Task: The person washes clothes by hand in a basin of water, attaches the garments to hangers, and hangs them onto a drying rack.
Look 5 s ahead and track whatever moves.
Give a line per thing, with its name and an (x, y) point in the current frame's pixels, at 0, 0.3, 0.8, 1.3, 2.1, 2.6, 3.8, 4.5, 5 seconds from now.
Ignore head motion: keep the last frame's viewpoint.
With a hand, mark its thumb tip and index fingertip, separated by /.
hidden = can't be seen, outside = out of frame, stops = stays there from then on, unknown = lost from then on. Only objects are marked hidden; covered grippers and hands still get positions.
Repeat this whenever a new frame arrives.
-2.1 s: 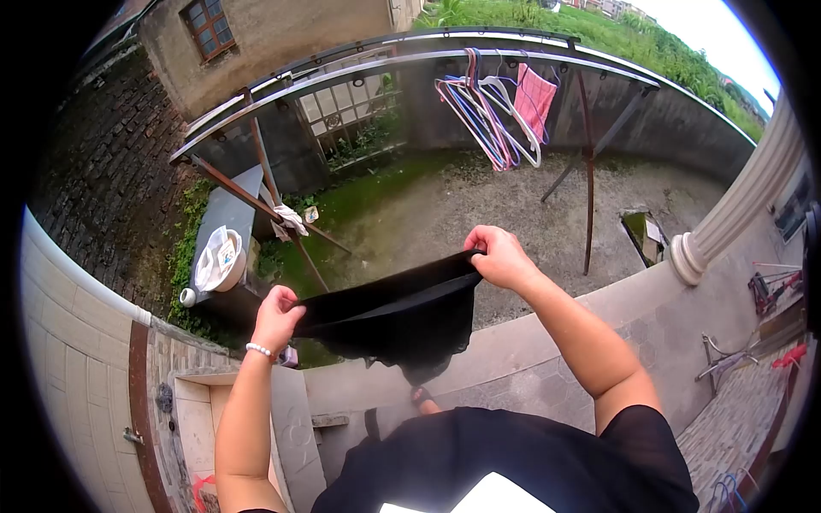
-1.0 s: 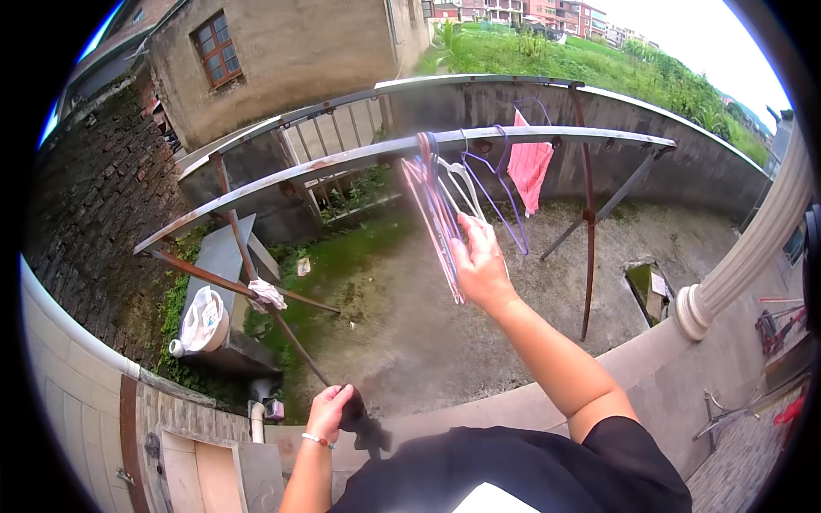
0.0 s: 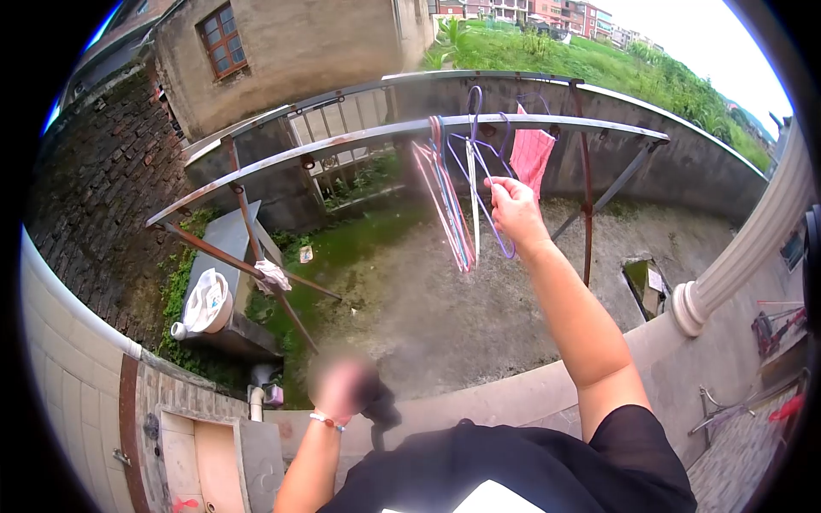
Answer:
black underwear: (376, 398) (368, 384) (359, 367) (349, 396) (427, 365) (560, 337) (648, 256) (642, 231) (647, 206)
purple hanger: (480, 173) (515, 255) (477, 411) (458, 369) (565, 314) (603, 279) (629, 262) (645, 230) (623, 213)
left hand: (356, 367)/(358, 362) (352, 357)/(353, 358) (345, 338)/(348, 337) (331, 360)/(328, 350) (430, 339)/(426, 332) (572, 286)/(556, 280) (599, 217)/(598, 219) (581, 196)/(582, 202) (611, 187)/(612, 183)
right hand: (492, 185)/(483, 186) (544, 319)/(536, 304) (545, 455)/(531, 439) (537, 416)/(507, 404) (453, 371)/(447, 371) (622, 332)/(615, 330) (699, 266)/(696, 266) (698, 228)/(696, 229) (676, 209)/(674, 209)

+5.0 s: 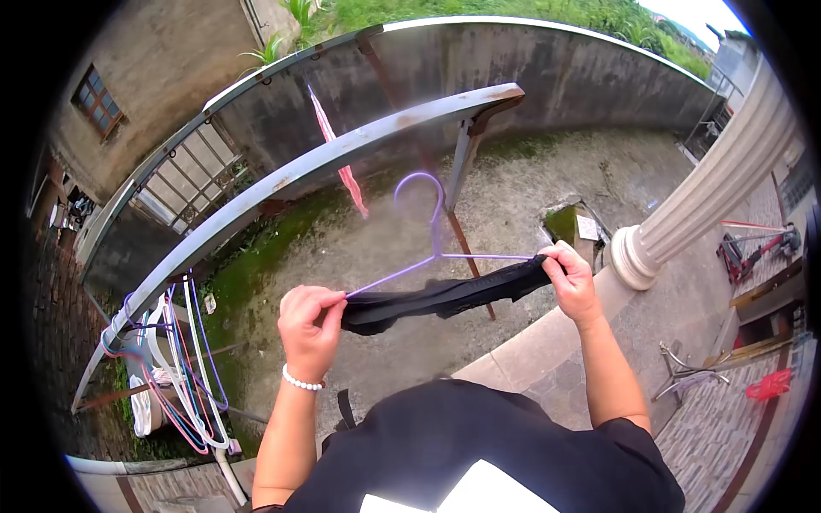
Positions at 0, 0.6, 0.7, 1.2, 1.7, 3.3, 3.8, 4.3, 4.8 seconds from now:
black underwear: (443, 299) (410, 312) (410, 308) (410, 315) (417, 317) hidden (262, 157) (266, 211) hidden
purple hanger: (439, 267) (396, 277) (388, 276) (384, 292) (390, 293) hidden (250, 132) hidden hidden
left hand: (339, 298)/(340, 290) (317, 303)/(321, 295) (312, 303)/(315, 295) (307, 317)/(310, 309) (314, 321)/(318, 313) unknown
right hand: (543, 260)/(539, 260) (505, 248)/(504, 246) (505, 247)/(501, 249) (517, 252)/(516, 260) (497, 279)/(494, 268) unknown

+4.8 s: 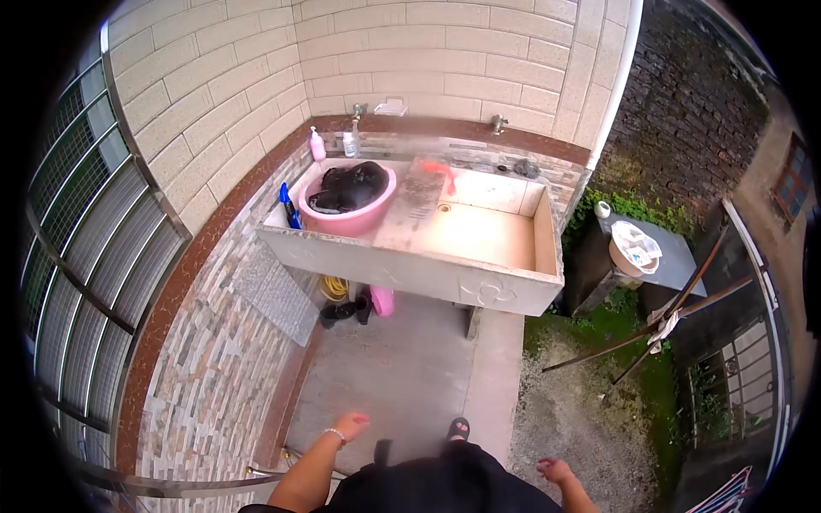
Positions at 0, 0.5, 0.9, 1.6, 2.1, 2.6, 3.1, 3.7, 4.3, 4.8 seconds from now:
black bra: (346, 189) (346, 189) (346, 189) (342, 189) (351, 206) (337, 184) (344, 193) (322, 186) (337, 193) (326, 184)
left hand: (368, 425)/(367, 422) (295, 364)/(298, 366) (288, 266)/(287, 264) (327, 211)/(333, 201) (335, 205)/(335, 206) (319, 155)/(325, 149) (331, 189)/(329, 180) (317, 189)/(324, 188) (321, 173)/(319, 182) (315, 167)/(326, 170)
right hand: (536, 471)/(538, 466) (457, 238)/(456, 237) (366, 199)/(367, 184) (346, 182)/(350, 162) (362, 216)/(370, 208) (363, 186)/(367, 186) (353, 172)/(367, 174) (318, 166)/(320, 166) (347, 175)/(358, 166) (328, 172)/(332, 171)

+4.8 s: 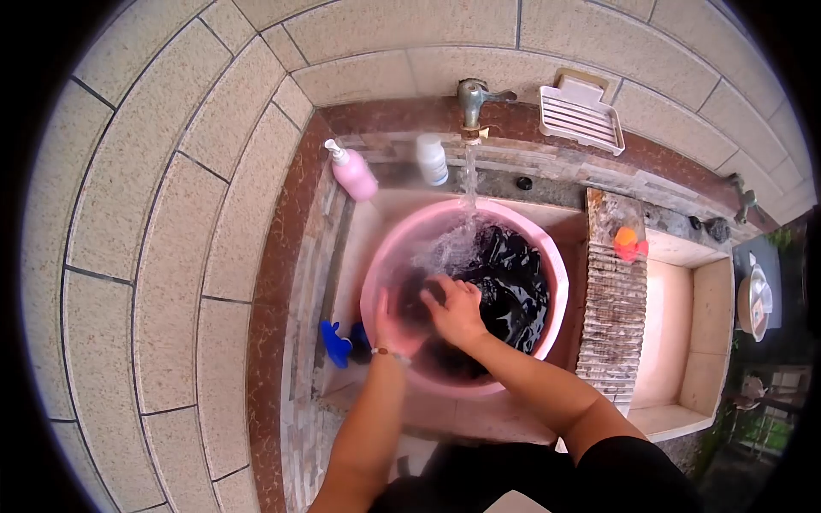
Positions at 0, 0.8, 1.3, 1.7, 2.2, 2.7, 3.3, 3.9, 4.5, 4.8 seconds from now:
black bra: (421, 305) (436, 293) (444, 308) (435, 308) (419, 326) (431, 318) (445, 317) (432, 320) (448, 338) (454, 359)
left hand: (388, 287)/(413, 278) (424, 317)/(404, 290) (434, 316)/(420, 305) (417, 325)/(413, 315) (403, 356)/(397, 309) (410, 298)/(401, 281) (434, 306)/(420, 295) (378, 281)/(411, 264) (411, 320)/(425, 291) (416, 320)/(444, 308)
right hand: (426, 295)/(430, 282) (452, 289)/(459, 259) (464, 303)/(460, 265) (460, 313)/(453, 276) (447, 324)/(429, 293) (448, 304)/(442, 291) (449, 296)/(459, 286) (440, 264)/(424, 267) (483, 284)/(447, 291) (461, 306)/(437, 316)

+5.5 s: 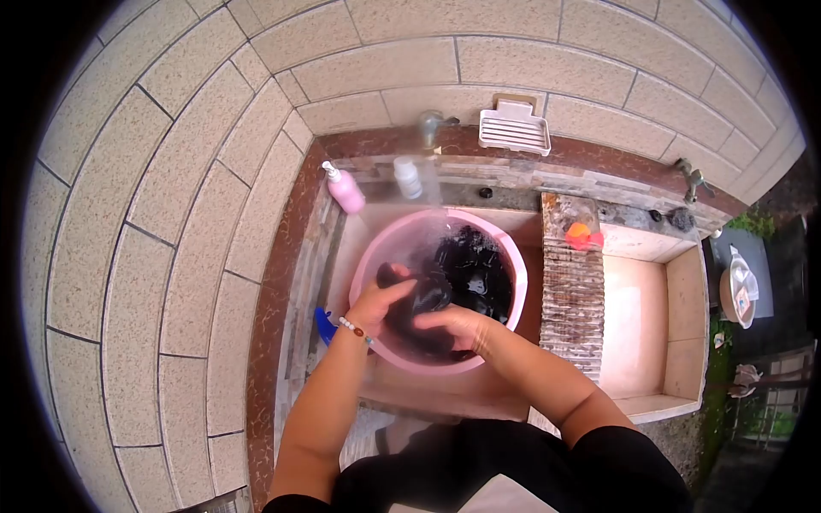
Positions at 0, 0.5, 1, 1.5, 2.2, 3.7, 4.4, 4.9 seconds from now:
black bra: (418, 305) (426, 314) (417, 325) (406, 299) (419, 319) (552, 428) outside hidden
left hand: (413, 282)/(405, 275) (423, 291)/(424, 279) (416, 306)/(407, 301) (389, 277)/(392, 263) (469, 293)/(431, 308) (551, 386)/(557, 385) outside unknown
right hand: (414, 320)/(402, 313) (409, 332)/(408, 332) (422, 323)/(416, 314) (412, 274)/(413, 260) (410, 372)/(405, 363) (616, 437)/(599, 419) unknown

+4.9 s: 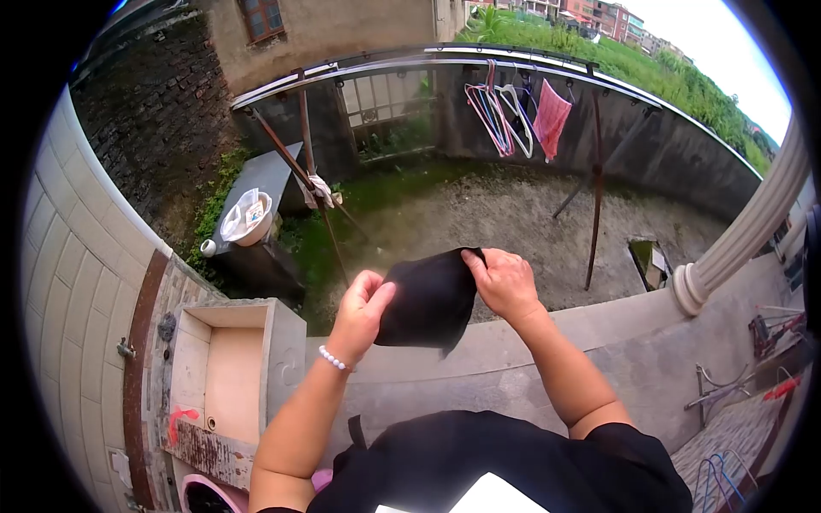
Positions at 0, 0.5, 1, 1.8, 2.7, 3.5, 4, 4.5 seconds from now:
purple hanger: (529, 113) (529, 113) (529, 113) (539, 92) (545, 221) (553, 198) (567, 206) (561, 202)
black bra: (426, 301) (507, 259) (491, 227) (481, 215) (536, 187) (540, 197) (552, 216) (564, 215)
left hand: (389, 284)/(387, 291) (463, 242)/(501, 248) (488, 210)/(507, 219) (458, 192)/(475, 196) (503, 151)/(523, 159) (520, 162)/(537, 169) (542, 192)/(546, 204) (559, 213)/(539, 214)
right hand: (466, 256)/(476, 266) (541, 214)/(522, 215) (550, 259)/(549, 265) (541, 114)/(546, 106) (549, 238)/(548, 236) (564, 226)/(565, 223) (578, 232)/(579, 228) (592, 222)/(589, 220)

